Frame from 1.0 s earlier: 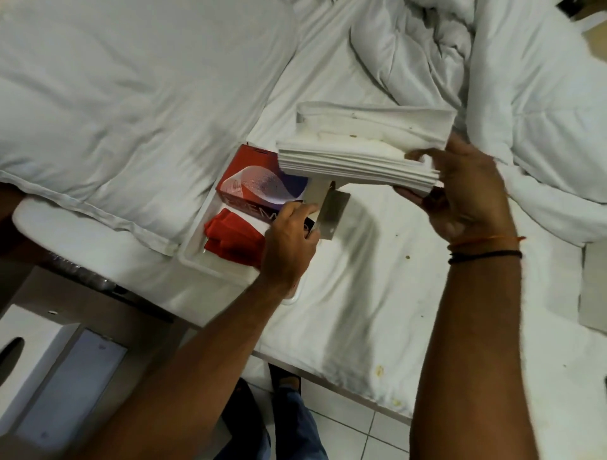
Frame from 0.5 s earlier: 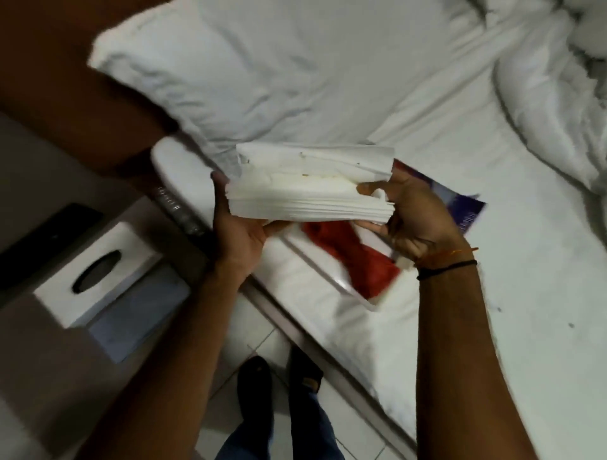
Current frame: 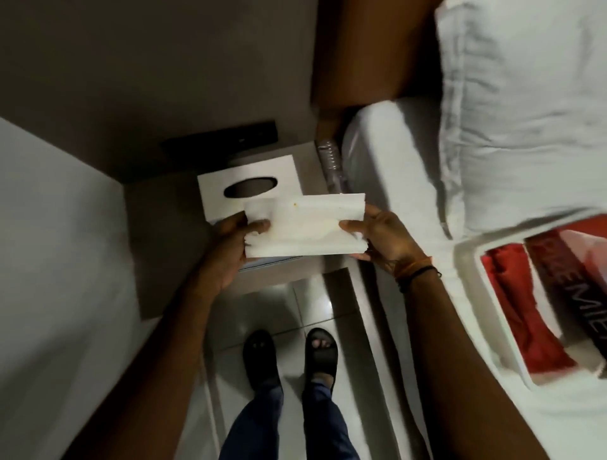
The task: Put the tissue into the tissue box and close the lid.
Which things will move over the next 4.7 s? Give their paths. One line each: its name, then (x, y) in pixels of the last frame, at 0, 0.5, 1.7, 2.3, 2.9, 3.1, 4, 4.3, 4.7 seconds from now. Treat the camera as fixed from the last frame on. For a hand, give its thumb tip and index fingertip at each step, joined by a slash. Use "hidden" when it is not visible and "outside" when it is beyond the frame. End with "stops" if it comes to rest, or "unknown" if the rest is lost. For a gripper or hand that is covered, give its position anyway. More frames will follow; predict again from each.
stack of white tissues: (305, 226) (242, 235) (250, 237) (242, 240) stops
white tissue box lid with oval slot: (249, 188) (249, 188) (249, 188) (251, 186) (250, 203) (256, 228) (260, 241) (262, 235) (264, 237)
left hand: (268, 226)/(271, 217) (231, 240)/(227, 250) (232, 241)/(226, 241) (214, 198)/(207, 197) (201, 219)/(195, 216) (209, 240)/(200, 232) (218, 249)/(215, 251) (218, 245)/(213, 245) (220, 246)/(214, 246)
right hand: (340, 226)/(338, 212) (284, 229)/(291, 238) (289, 227)/(300, 229) (287, 179)/(293, 192) (295, 195)/(299, 199) (300, 220)/(304, 222) (301, 237)/(301, 233) (304, 231)/(304, 231) (305, 235)/(307, 233)

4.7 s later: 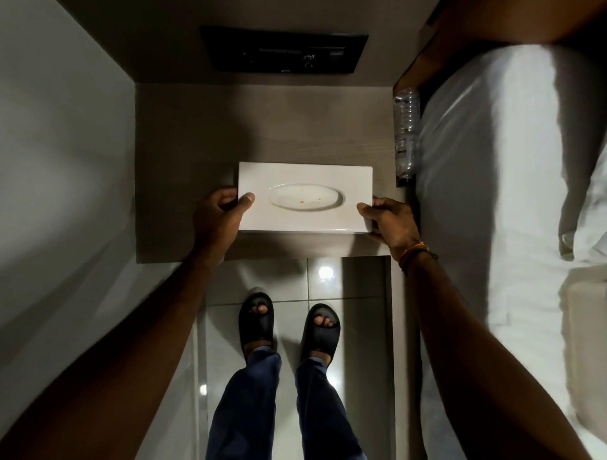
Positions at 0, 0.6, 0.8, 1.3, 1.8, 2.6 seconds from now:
left hand: (250, 195)/(242, 193) (243, 192)/(241, 195) (243, 193)/(242, 199) (243, 194)/(241, 196) (231, 196)/(241, 219) (229, 207)/(237, 218)
right hand: (358, 206)/(359, 203) (353, 208)/(357, 206) (353, 209)/(358, 202) (352, 208)/(360, 204) (322, 205)/(319, 201) (302, 197)/(306, 196)

